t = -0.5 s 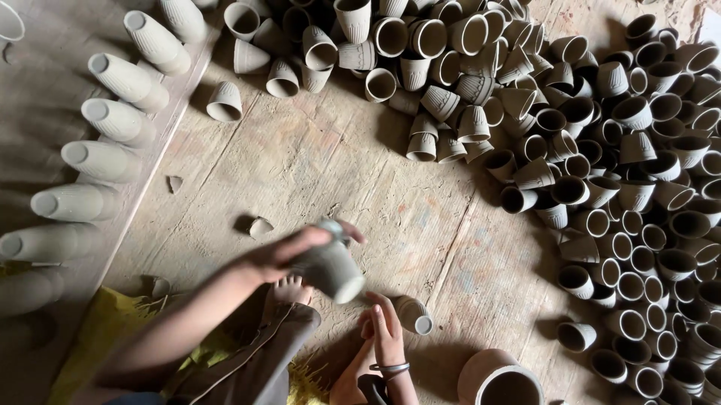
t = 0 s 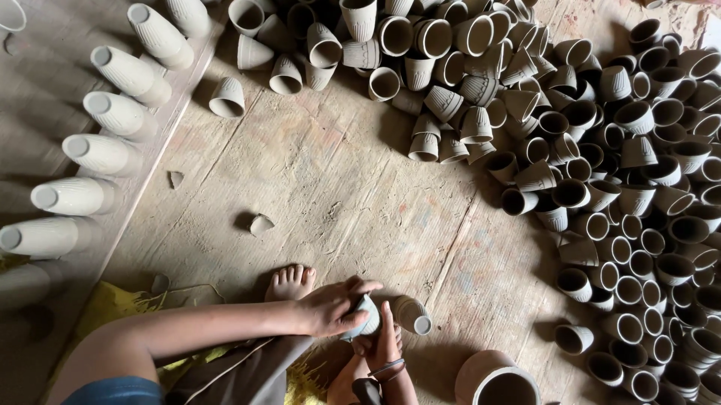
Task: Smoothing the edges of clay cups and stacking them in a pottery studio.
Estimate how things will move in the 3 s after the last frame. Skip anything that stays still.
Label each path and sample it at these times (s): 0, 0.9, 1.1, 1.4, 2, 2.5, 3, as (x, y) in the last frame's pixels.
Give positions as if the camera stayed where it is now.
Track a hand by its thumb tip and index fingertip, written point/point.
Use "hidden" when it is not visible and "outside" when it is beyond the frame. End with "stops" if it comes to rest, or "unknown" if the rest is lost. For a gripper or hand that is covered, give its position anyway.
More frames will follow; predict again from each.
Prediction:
grey clay cup: (362, 320) (357, 313) (357, 309) (362, 323) (366, 306) (365, 337) (372, 305)
left hand: (366, 310)/(374, 285) (354, 282)/(357, 320) (360, 288)/(363, 290) (361, 329)/(368, 310) (362, 273)/(368, 305) (367, 344)/(377, 317) (376, 273)/(375, 302)
right hand: (388, 304)/(362, 316) (374, 308)/(374, 298) (380, 305)/(377, 301) (382, 308)/(364, 310) (376, 309)/(385, 293) (366, 324)/(365, 314) (385, 303)/(390, 291)

